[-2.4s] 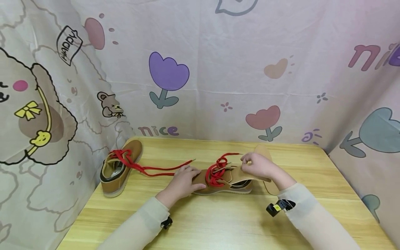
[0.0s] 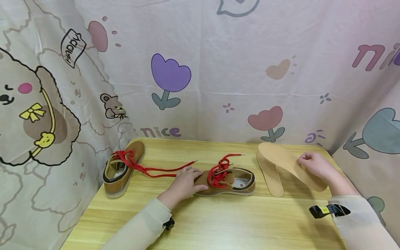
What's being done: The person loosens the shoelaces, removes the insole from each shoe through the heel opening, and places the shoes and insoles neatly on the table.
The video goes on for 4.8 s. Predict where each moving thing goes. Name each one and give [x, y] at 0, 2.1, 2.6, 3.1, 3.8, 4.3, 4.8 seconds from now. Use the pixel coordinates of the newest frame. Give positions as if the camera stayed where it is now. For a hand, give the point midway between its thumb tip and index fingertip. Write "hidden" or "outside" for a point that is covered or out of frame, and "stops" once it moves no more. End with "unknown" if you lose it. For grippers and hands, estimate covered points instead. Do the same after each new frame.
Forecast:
tan insole: [292, 165] hidden hidden [300, 175] stops

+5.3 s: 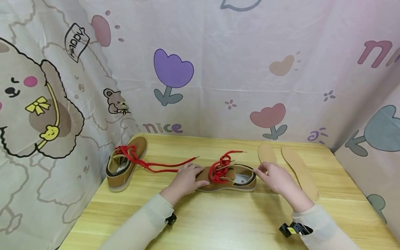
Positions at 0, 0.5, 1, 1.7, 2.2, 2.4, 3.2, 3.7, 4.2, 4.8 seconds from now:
left hand: [203, 177] [203, 177] [203, 173] [199, 168] [199, 170] [202, 164] [213, 175] [213, 171] [210, 166] [208, 166]
right hand: [253, 173] [250, 173] [251, 178] [248, 175] [247, 179] [246, 183] [238, 177] [236, 178] [230, 177] [228, 177]

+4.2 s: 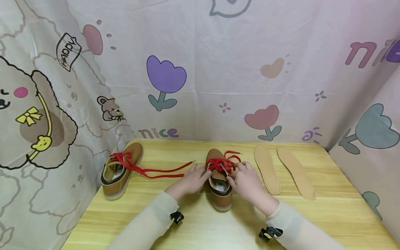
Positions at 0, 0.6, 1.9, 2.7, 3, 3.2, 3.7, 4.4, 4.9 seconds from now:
brown shoe with red laces: [219, 179] [217, 179] [217, 178] [218, 178] [218, 178] [218, 178] [210, 178] [187, 175] [170, 174]
left hand: [206, 170] [204, 170] [204, 166] [228, 166] [228, 170] [226, 172] [217, 170] [193, 168] [175, 167]
right hand: [226, 179] [224, 180] [237, 181] [255, 186] [261, 187] [264, 187] [273, 184] [282, 183] [286, 178]

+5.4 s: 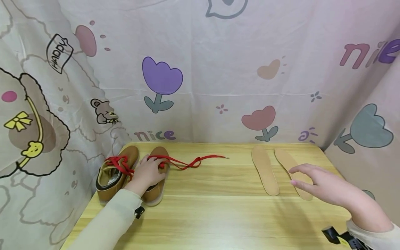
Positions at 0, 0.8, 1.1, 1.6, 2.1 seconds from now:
left hand: [159, 169] [155, 166] [155, 166] [160, 167] [170, 164]
right hand: [288, 179] [290, 180] [292, 180] [289, 178] [275, 171]

